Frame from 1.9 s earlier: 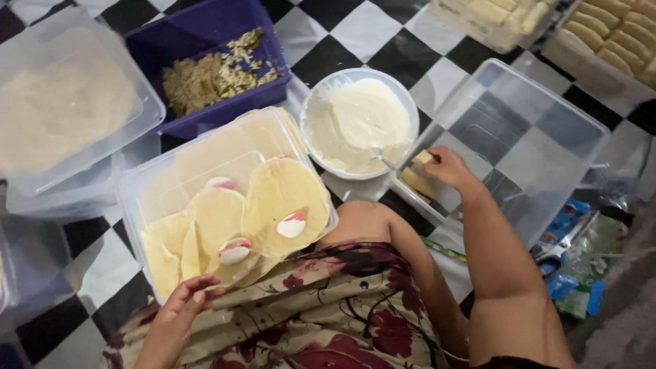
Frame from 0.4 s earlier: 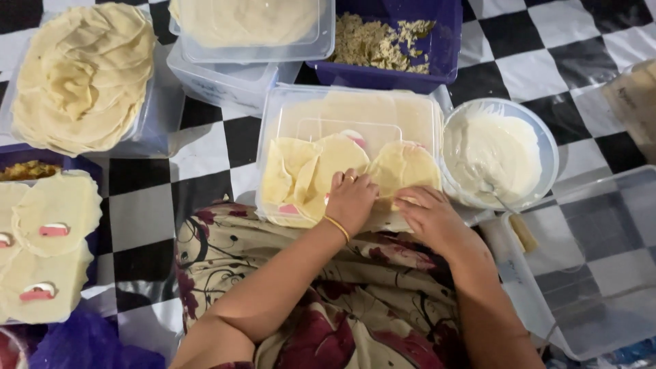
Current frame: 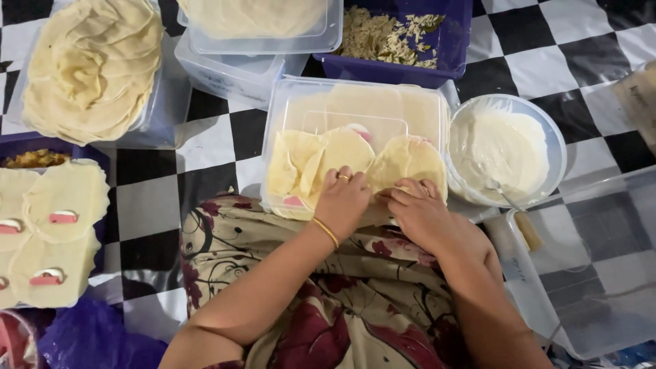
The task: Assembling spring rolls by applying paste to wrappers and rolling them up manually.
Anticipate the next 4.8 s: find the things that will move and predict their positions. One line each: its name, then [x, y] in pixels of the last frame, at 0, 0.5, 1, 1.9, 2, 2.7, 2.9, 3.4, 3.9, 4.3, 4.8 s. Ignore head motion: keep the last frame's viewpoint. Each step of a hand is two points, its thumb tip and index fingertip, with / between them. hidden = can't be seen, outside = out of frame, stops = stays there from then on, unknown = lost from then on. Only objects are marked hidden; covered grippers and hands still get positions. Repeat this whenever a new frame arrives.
spring roll wrapper with filling: [407, 171] [409, 173] [414, 171] [407, 169] [407, 168] [409, 168] [413, 163] [407, 164] [406, 161] [405, 159] [398, 159]
clear plastic lid: [262, 18] [262, 18] [262, 18] [262, 18] [262, 18] [262, 18] [262, 18] [262, 18] outside outside [403, 23]
left hand: [368, 195]/[363, 195] [371, 195]/[365, 196] [400, 205]/[404, 201] [412, 226]/[414, 195] [412, 225]/[413, 194] [401, 191]/[393, 184] [401, 180]/[392, 173] [392, 180]/[390, 176] [387, 189]/[389, 174] [392, 207]/[399, 190] [386, 204]/[393, 189]
right hand: [394, 209]/[391, 206] [445, 210]/[445, 202] [426, 199]/[424, 197] [423, 171]/[435, 168] [423, 170]/[434, 165] [421, 200]/[425, 184] [423, 185]/[421, 179] [418, 156]/[420, 141] [336, 26]/[352, 30] outside [483, 42]/[479, 43]

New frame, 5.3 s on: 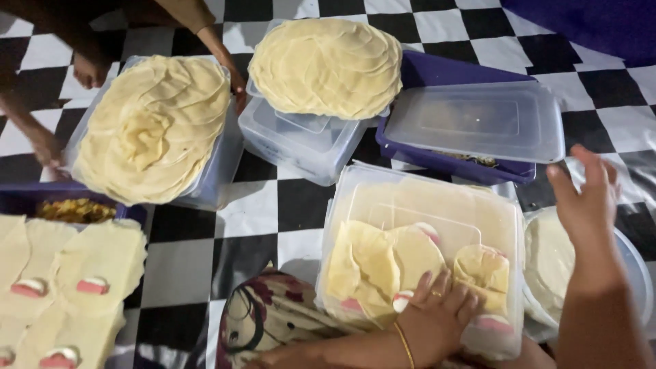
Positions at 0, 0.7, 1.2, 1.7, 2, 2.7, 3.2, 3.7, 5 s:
spring roll wrapper with filling: [482, 280] [487, 277] [482, 264] [479, 254] [482, 248] [517, 299] [499, 312] [471, 327] [391, 324]
left hand: [464, 328]/[474, 296] [459, 297]/[460, 280] [458, 267]/[455, 259] [454, 251]/[454, 246] [465, 242]/[467, 239] [498, 272]/[523, 275] [458, 275]/[508, 281] [471, 328]/[471, 305] [357, 293]/[407, 281]
right hand: [555, 177]/[577, 156] [504, 318]/[506, 306] [503, 287]/[499, 277] [497, 273]/[493, 256] [503, 258]/[497, 248] [556, 332]/[567, 281] [479, 363]/[527, 294] [490, 325]/[495, 323] outside/[405, 301]

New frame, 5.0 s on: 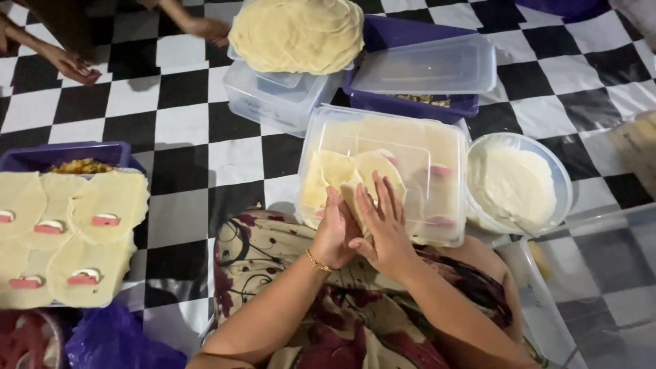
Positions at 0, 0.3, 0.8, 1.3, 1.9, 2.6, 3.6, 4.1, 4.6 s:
spring roll wrapper with filling: [351, 205] [386, 226] [614, 236] [549, 246] [559, 247] hidden hidden hidden hidden
folded spring roll wrapper with filling: [326, 179] [326, 179] [326, 179] [326, 179] [326, 179] [326, 179] [337, 173] [339, 185] [342, 185]
left hand: [324, 184]/[365, 181] [339, 190]/[398, 202] [419, 253]/[427, 257] [379, 240]/[390, 244] [382, 236]/[392, 239] [308, 186]/[307, 181] [328, 144]/[324, 139] [342, 158]/[338, 157] [339, 158]/[335, 149]
right hand: [346, 244]/[359, 183] [392, 256]/[385, 228] [594, 234]/[613, 227] [539, 257]/[549, 248] [557, 256]/[555, 251] [515, 206]/[523, 186] [344, 198]/[345, 197] [365, 168]/[359, 156] [355, 137]/[351, 134]

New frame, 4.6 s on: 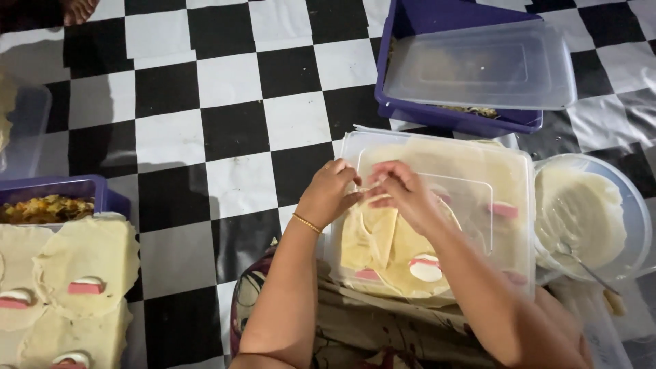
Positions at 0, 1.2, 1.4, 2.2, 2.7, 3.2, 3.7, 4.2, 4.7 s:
folded spring roll wrapper with filling: [368, 232] [367, 226] [374, 225] [374, 217] [370, 218] [371, 225] [375, 218] [372, 198] [374, 199]
left hand: [363, 198]/[357, 188] [358, 180]/[355, 177] [372, 214]/[368, 211] [356, 260]/[359, 244] [367, 275]/[374, 251] [352, 269]/[357, 242] [367, 235]/[360, 218] [364, 207]/[371, 197] [369, 213]/[367, 191]
right hand: [384, 175]/[376, 168] [395, 217]/[397, 213] [392, 223]/[403, 220] [375, 264]/[375, 243] [395, 223]/[392, 214] [389, 240]/[388, 229] [385, 238]/[381, 230] [393, 219]/[386, 213] [394, 224]/[388, 201]

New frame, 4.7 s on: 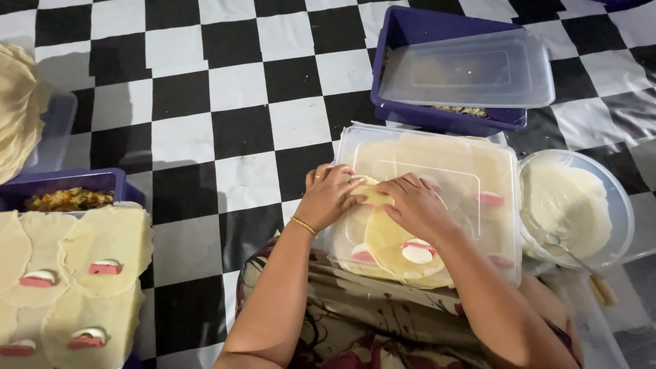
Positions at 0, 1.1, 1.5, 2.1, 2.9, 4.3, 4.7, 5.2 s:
folded spring roll wrapper with filling: [370, 189] [389, 236] [405, 246] [414, 244] [410, 250] [636, 260] [581, 252] [620, 275]
round spring roll wrapper with egg and sausage: [406, 238] [406, 238] [406, 238] [406, 238] [406, 238] [406, 238] [406, 238] [454, 236]
left hand: [364, 200]/[363, 180] [367, 219]/[400, 211] [353, 237]/[420, 224] [408, 271]/[422, 223] [385, 247]/[412, 221] [445, 303]/[446, 299] [418, 289]/[422, 284] [384, 264]/[379, 251]
right hand: [389, 211]/[383, 189] [393, 228]/[399, 195] [408, 329]/[433, 240] [438, 262]/[447, 266] [443, 272]/[444, 253] [629, 268]/[640, 256] [590, 262]/[592, 252] [523, 251]/[524, 239]

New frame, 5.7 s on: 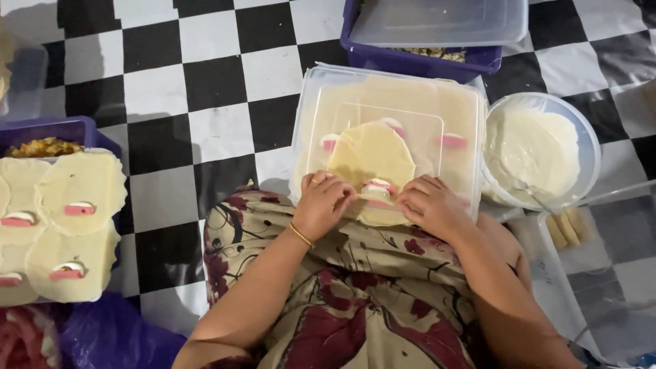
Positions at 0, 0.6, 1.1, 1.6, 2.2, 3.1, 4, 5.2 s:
round spring roll wrapper with egg and sausage: [372, 169] [374, 160] [373, 159] [385, 159] [380, 159] [378, 151] [380, 147] [376, 139]
left hand: [354, 197]/[353, 194] [352, 183]/[349, 179] [344, 192]/[348, 183] [389, 209]/[390, 178] [377, 201]/[375, 175] [390, 211]/[393, 184] [370, 167]/[364, 154] [364, 160]/[367, 139]
right hand: [400, 202]/[405, 203] [381, 196]/[374, 189] [384, 197]/[378, 172] [410, 186]/[408, 184] [399, 191]/[392, 182] [399, 159]/[399, 157] [394, 169]/[388, 162] [376, 164]/[378, 135]

